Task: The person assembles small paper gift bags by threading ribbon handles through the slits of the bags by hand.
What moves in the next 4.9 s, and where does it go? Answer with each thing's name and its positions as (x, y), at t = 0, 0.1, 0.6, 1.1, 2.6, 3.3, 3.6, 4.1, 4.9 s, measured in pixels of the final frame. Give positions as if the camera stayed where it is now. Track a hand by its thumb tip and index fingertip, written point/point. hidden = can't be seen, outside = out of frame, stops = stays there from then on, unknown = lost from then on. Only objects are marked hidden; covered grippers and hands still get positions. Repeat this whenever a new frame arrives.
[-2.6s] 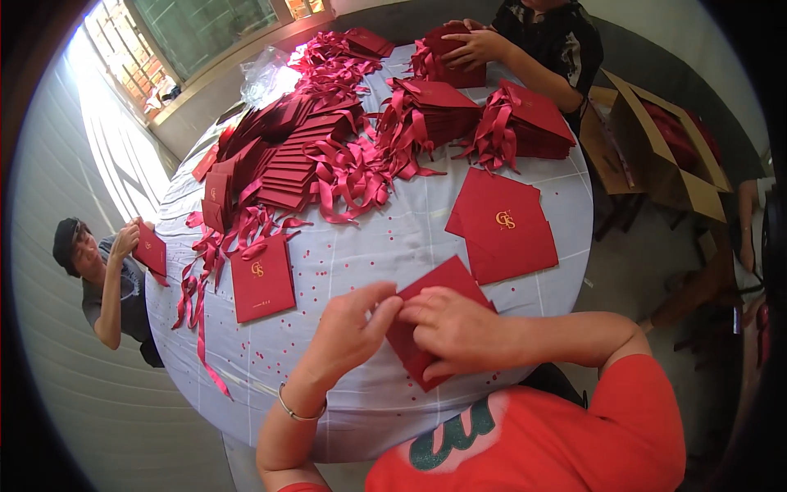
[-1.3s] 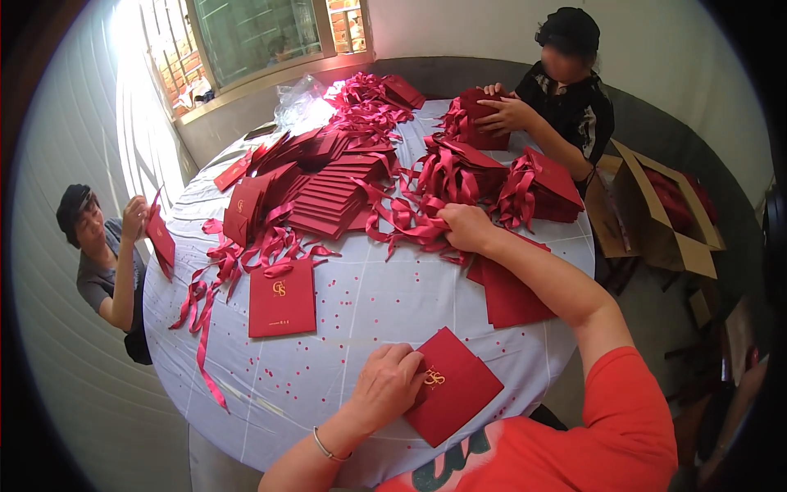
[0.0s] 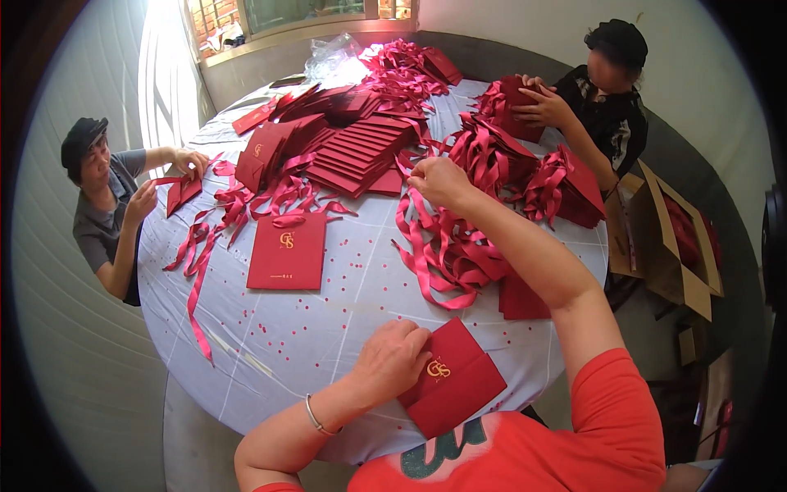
red paper gift bag with gold logo: (450, 378) (448, 378) (441, 378) (414, 394) (423, 407) (430, 405) (435, 408) (442, 406) (439, 403)
pink satin ribbon: (407, 175) (400, 180) (433, 192) (464, 301) (506, 321) (491, 360) (494, 359) (498, 359) (490, 366)
left hand: (425, 355)/(426, 339) (425, 356)/(424, 342) (417, 354)/(419, 337) (401, 354)/(410, 346) (425, 364)/(434, 361) (440, 370)/(430, 363) (445, 375)/(435, 368) (448, 385)/(439, 375) (443, 381)/(436, 367)
right hand: (407, 184)/(414, 180) (395, 178)/(407, 173) (432, 158)/(425, 153) (472, 317)/(459, 312) (436, 367)/(446, 360) (446, 353)/(454, 355) (444, 364)/(455, 362) (447, 374)/(456, 377) (424, 306)/(427, 309)

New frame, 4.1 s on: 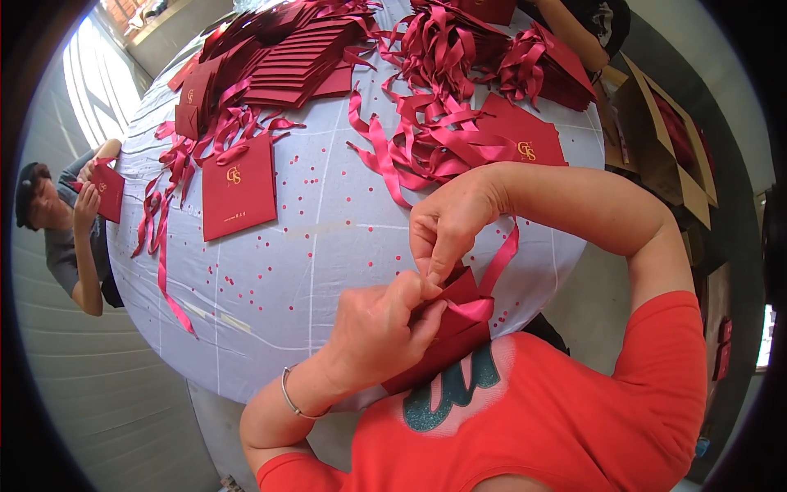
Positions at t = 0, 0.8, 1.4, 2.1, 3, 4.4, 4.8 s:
red paper gift bag with gold logo: (437, 332) (433, 327) (420, 327) (419, 322) (420, 322) (419, 328) (416, 330)
pink satin ribbon: (497, 266) (488, 273) (454, 278) (492, 259) (473, 238) (404, 259) (392, 262)
left hand: (440, 303)/(427, 294) (433, 299)/(422, 284) (417, 276)/(416, 270) (409, 266)/(402, 266) (409, 266)/(402, 265) (363, 302)/(375, 298) (365, 298)/(378, 299)
right hand: (437, 290)/(448, 291) (397, 210)/(402, 213) (486, 286)/(489, 272) (591, 269)/(586, 237) (559, 183)/(558, 147) (428, 272)/(421, 264) (410, 305)/(398, 297)

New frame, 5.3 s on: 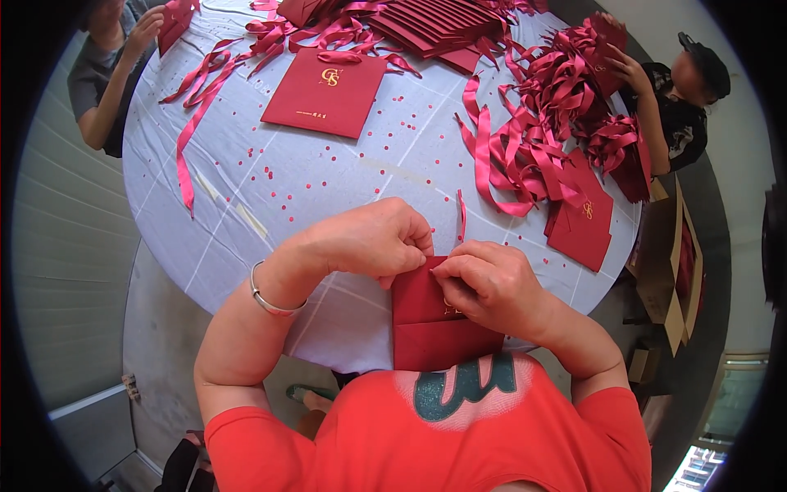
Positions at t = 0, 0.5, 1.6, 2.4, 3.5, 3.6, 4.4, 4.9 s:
red paper gift bag with gold logo: (445, 314) (444, 314) (466, 315) (465, 314) (371, 317) (371, 315) (377, 315) (372, 308)
pink satin ribbon: (462, 234) (472, 222) (473, 312) (458, 294) (395, 296) (392, 296) (397, 293) (389, 285)
left hand: (413, 259)/(421, 267) (413, 257)/(416, 266) (435, 289)/(449, 280) (427, 287)/(431, 278) (424, 226)/(417, 216) (428, 227)/(419, 217) (402, 243)/(400, 237) (370, 305)/(396, 282)
right hand: (445, 282)/(447, 273) (438, 270)/(442, 264) (437, 271)/(407, 251) (452, 193)/(456, 176) (477, 257)/(474, 242) (471, 255)/(469, 249) (458, 226)/(453, 227) (458, 225)/(455, 226)

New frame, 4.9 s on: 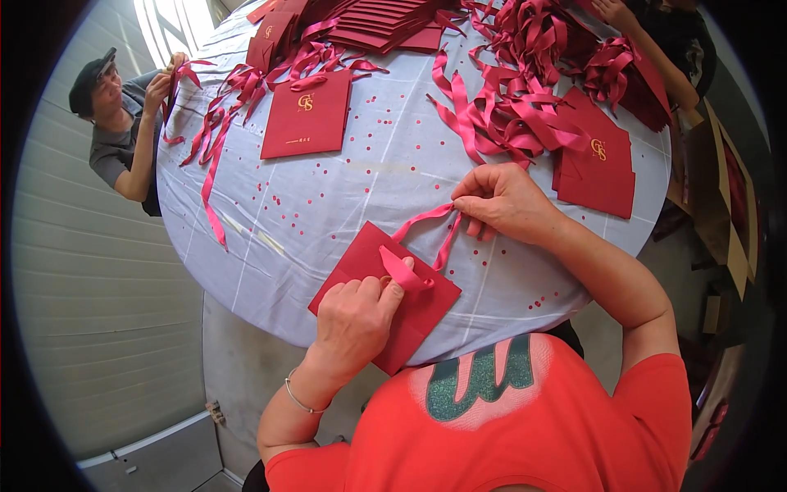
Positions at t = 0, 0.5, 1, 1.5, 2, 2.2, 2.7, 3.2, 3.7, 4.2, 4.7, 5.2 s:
red paper gift bag with gold logo: (385, 298) (386, 295) (383, 299) (434, 345) (450, 285) (460, 283) (458, 283) (450, 285) (451, 282) (456, 279) (450, 287) (451, 285)
pink satin ribbon: (406, 273) (412, 262) (409, 263) (369, 331) (447, 176) stops
pink satin ribbon: (451, 123) (451, 123) (451, 123) (451, 123) (451, 123) (466, 136) (480, 167) (517, 188) (518, 176) (512, 164) (516, 174) (519, 179)
left hand: (385, 295)/(404, 269) (389, 286)/(401, 274) (435, 340)/(386, 287) (352, 347)/(345, 323) (387, 272)/(378, 253) (436, 242)/(432, 234) (430, 220)/(422, 208) (412, 210)/(396, 222) (413, 207)/(396, 210) (445, 234)/(444, 224) (441, 243)/(440, 243) (449, 242)/(449, 242)
right hand: (456, 202)/(456, 203) (466, 177)/(465, 178) (463, 194)/(459, 194) (339, 198)/(356, 179) (439, 103)/(453, 100) (440, 107)/(454, 102) (468, 193)/(461, 182) (448, 260)/(442, 231) (464, 240)/(460, 223) (484, 220)/(486, 210) (486, 237)/(483, 227) (482, 242)/(479, 233)

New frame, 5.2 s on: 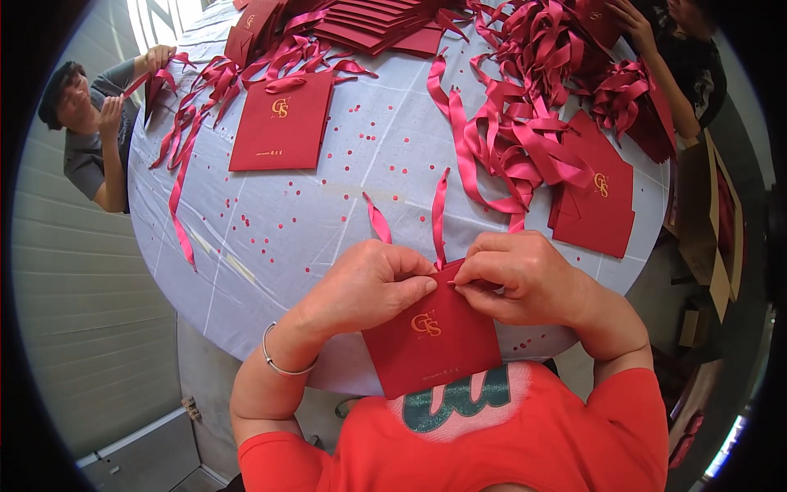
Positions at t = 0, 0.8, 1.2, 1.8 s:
pink satin ribbon: (516, 223) (515, 222) (479, 276) (493, 287)
left hand: (432, 283)/(432, 280) (428, 283)/(428, 275) (445, 287)/(429, 278) (455, 301)/(438, 291)
right hand: (468, 286)/(466, 278) (449, 285)/(459, 279) (449, 260)/(463, 259) (453, 290)/(461, 292)

